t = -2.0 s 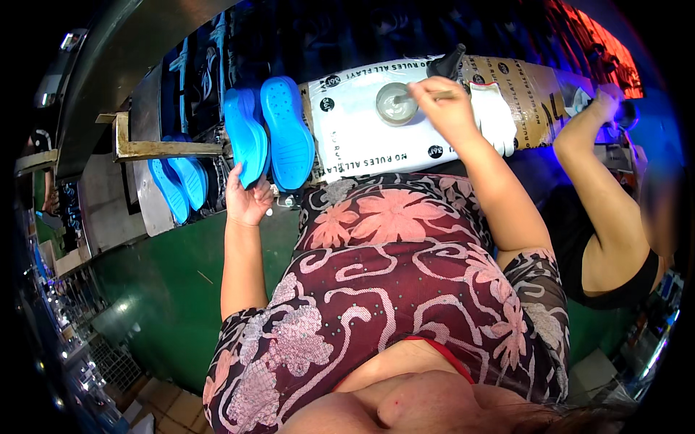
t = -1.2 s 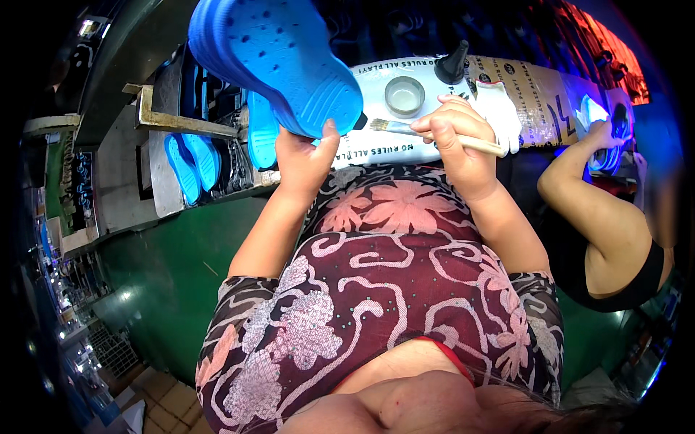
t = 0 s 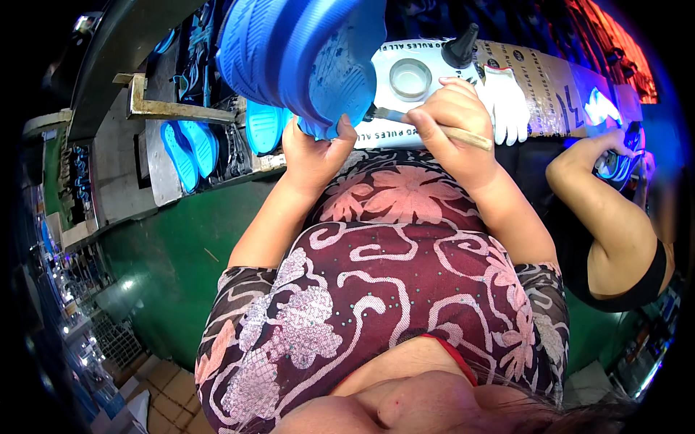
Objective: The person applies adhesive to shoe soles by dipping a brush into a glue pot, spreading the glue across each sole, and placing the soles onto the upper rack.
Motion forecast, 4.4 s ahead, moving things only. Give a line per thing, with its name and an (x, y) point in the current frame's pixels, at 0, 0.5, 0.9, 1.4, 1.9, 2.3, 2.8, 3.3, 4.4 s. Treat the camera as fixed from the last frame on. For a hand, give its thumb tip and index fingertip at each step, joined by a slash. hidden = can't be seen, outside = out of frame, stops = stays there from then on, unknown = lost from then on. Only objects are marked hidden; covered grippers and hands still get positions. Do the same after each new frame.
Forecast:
wooden-handled glue brush: (430, 127) (441, 133) (440, 137) (512, 142) (519, 144) (481, 126) (481, 130) (474, 125) (440, 146)
blue shoe sole: (315, 60) (347, 76) (353, 66) (481, 39) hidden hidden hidden hidden hidden
blue shoe sole: (296, 68) (296, 68) (296, 68) (296, 68) (293, 91) (292, 105) (318, 107) (295, 55) (325, 62)
left hand: (346, 119)/(340, 102) (351, 121)/(343, 97) (355, 117)/(344, 88) (458, 91)/(457, 39) unknown
right hand: (411, 117)/(421, 123) (410, 116)/(418, 125) (418, 119)/(431, 129) (512, 120)/(497, 133) (523, 127)/(510, 136) (480, 109)/(466, 121) (483, 110)/(468, 122) (470, 97)/(456, 116) (420, 133)/(431, 136)

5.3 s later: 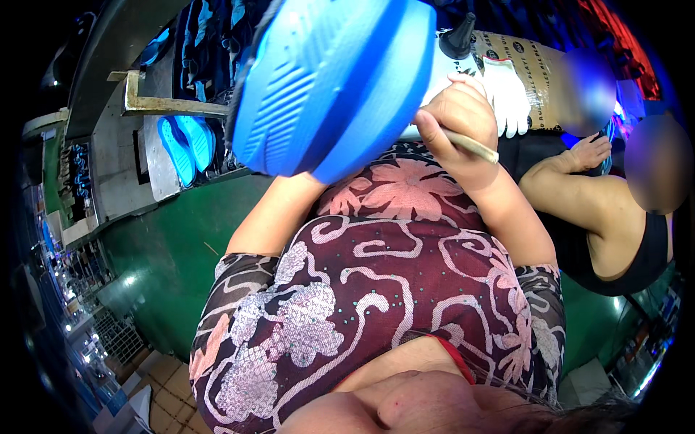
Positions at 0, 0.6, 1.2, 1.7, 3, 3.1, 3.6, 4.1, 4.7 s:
wooden-handled glue brush: (447, 136) (494, 130) (500, 132) (457, 116) (466, 121) (467, 121) (474, 118) (436, 132) (429, 132)
blue shoe sole: (331, 87) (326, 22) hidden hidden hidden hidden hidden hidden hidden
blue shoe sole: (269, 65) (269, 65) (269, 65) (269, 65) (242, 97) (244, 101) (184, 93) (265, 26) (265, 42)
left hand: (367, 103)/(369, 83) (343, 105)/(344, 51) unknown
right hand: (417, 115)/(427, 120) (483, 106)/(484, 124) (495, 109)/(487, 125) (450, 99)/(444, 115) (464, 94)/(452, 113) (463, 95)/(451, 112) (469, 88)/(454, 105) (413, 110)/(420, 125) (402, 119)/(416, 124)

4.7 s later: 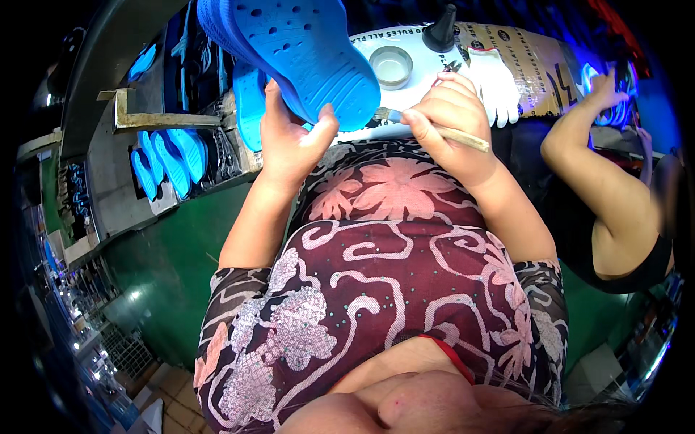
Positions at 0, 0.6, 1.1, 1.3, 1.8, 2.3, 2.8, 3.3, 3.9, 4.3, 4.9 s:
wooden-handled glue brush: (430, 127) (439, 129) (431, 126) (438, 134) (468, 121) (509, 135) (476, 128) (458, 105) (428, 61) (401, 61) (426, 55)
blue shoe sole: (302, 56) (293, 62) (287, 67) (278, 71) (255, 47) (490, 0) hidden hidden hidden hidden hidden
blue shoe sole: (288, 97) (288, 97) (288, 97) (288, 97) (288, 97) (288, 97) (288, 97) (275, 113) (283, 106) (289, 124) (234, 76)
left hand: (328, 108)/(292, 69) (332, 109)/(292, 74) (339, 109)/(324, 83) (335, 111)/(317, 84) (322, 96)/(275, 65) (480, 23)/outside unknown
right hand: (406, 117)/(418, 121) (414, 118)/(427, 122) (408, 112)/(418, 118) (413, 118)/(423, 125) (454, 99)/(450, 113) (489, 107)/(477, 122) (477, 107)/(463, 119) (452, 83)/(438, 99) (411, 47)/(414, 58) (382, 53)/(391, 58) (417, 33)/(406, 49)

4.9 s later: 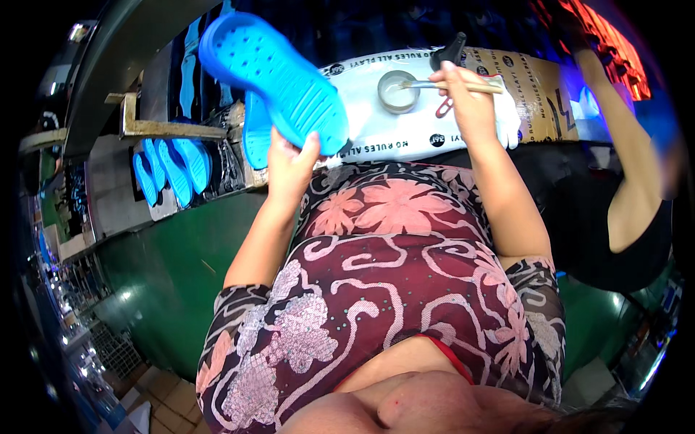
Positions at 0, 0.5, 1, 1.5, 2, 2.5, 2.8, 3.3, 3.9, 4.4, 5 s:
wooden-handled glue brush: (451, 86) (420, 141) (414, 144) (411, 153) (412, 165) (430, 177) (462, 151) (502, 154) (485, 145) (459, 138) (469, 137)
blue shoe sole: (278, 85) (309, 74) (307, 77) (306, 82) (293, 93) (355, 113) (258, 47) hidden hidden hidden hidden
blue shoe sole: (256, 130) (256, 130) (256, 130) (256, 130) (256, 130) (256, 130) (256, 130) (256, 130) (256, 130) (255, 121) (256, 83)
left hand: (317, 132)/(300, 110) (338, 125)/(316, 99) (338, 129)/(316, 101) (343, 136)/(324, 109) (343, 134)/(335, 117) (344, 139)/(339, 124) (329, 124)/(300, 84) (607, 24)/(593, 27) (283, 87)/(268, 74) (251, 141)/(241, 137) (307, 135)/(280, 106)
right hand: (446, 66)/(433, 78) (404, 124)/(402, 133) (397, 127)/(401, 136) (387, 145)/(401, 147) (382, 156)/(400, 157) (388, 158)/(404, 163) (445, 127)/(446, 142) (502, 132)/(488, 145) (484, 126)/(468, 138) (454, 118)/(441, 133) (474, 109)/(451, 126)

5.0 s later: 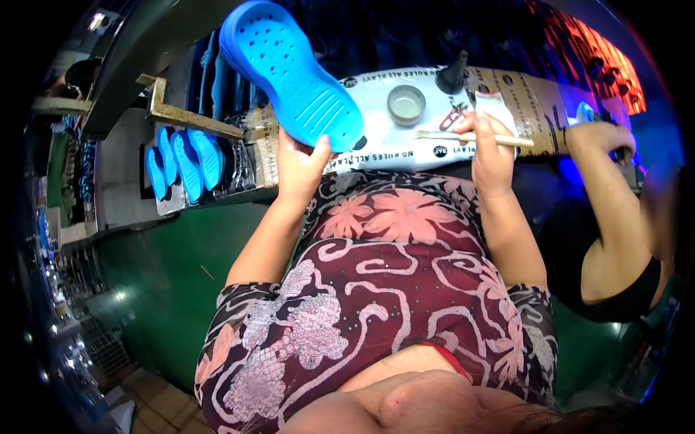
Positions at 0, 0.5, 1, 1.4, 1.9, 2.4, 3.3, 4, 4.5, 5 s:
wooden-handled glue brush: (474, 138) (436, 155) (446, 152) (443, 157) (443, 154) (443, 158) (492, 167) (469, 156) (430, 145) (413, 141)
blue shoe sole: (293, 78) (344, 83) (348, 89) (348, 91) (346, 91) (336, 90) (628, 61) hidden hidden hidden
blue shoe sole: (206, 158) (206, 158) (206, 158) (206, 158) (206, 158) (206, 158) (206, 158) (206, 158) (194, 151) (157, 166)
blue shoe sole: (187, 166) (187, 166) (187, 166) (187, 166) (187, 166) (187, 166) (187, 166) (187, 166) (180, 169) (148, 180)
left hand: (330, 133)/(306, 107) (358, 142)/(336, 109) (359, 145)/(338, 112) (360, 142)/(339, 112) (360, 141)/(337, 112) (359, 136)/(334, 105) (514, 66)/(513, 29) (259, 166)/(260, 161) (208, 170)/(213, 171) (168, 199)/(175, 196)
right hand: (478, 113)/(458, 129) (419, 140)/(424, 152) (428, 135)/(434, 144) (430, 142)/(429, 153) (427, 138)/(429, 150) (432, 137)/(431, 149) (486, 145)/(475, 156) (474, 136)/(458, 149) (432, 123)/(421, 141) (410, 119)/(405, 137)

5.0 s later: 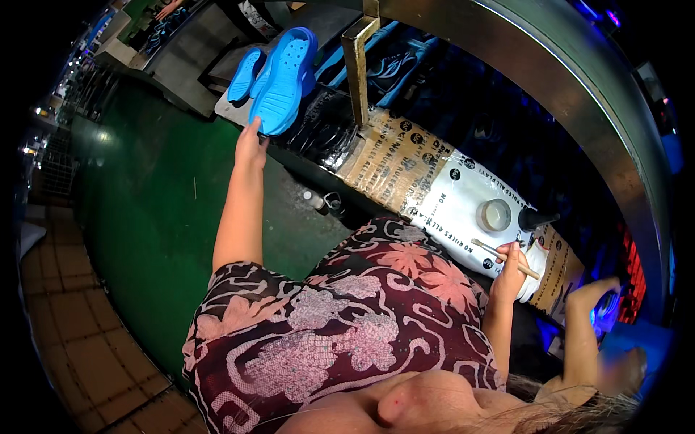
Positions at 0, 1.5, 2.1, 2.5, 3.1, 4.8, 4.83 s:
wooden-handled glue brush: (505, 258) (508, 276) (523, 244) (505, 223) (524, 234) (499, 270) (500, 270)
blue shoe sole: (285, 81) (400, 175) (408, 177) (408, 191) (449, 187) (496, 190) (496, 191)
blue shoe sole: (264, 85) (421, 140) (427, 171) stops
blue shoe sole: hidden (418, 153) (426, 178) (450, 163) stops
left hand: (257, 116)/(260, 118) (346, 155)/(339, 155) (360, 199)/(362, 193) (358, 210)/(360, 207) (414, 212)/(414, 188) (468, 219)/(476, 192) (468, 219)/(476, 192)
right hand: (516, 245)/(501, 251) (519, 264)/(502, 266) (528, 232)/(519, 233) (502, 214)/(502, 218) (524, 219)/(513, 222) (497, 255)/(497, 263) (498, 255)/(497, 264)

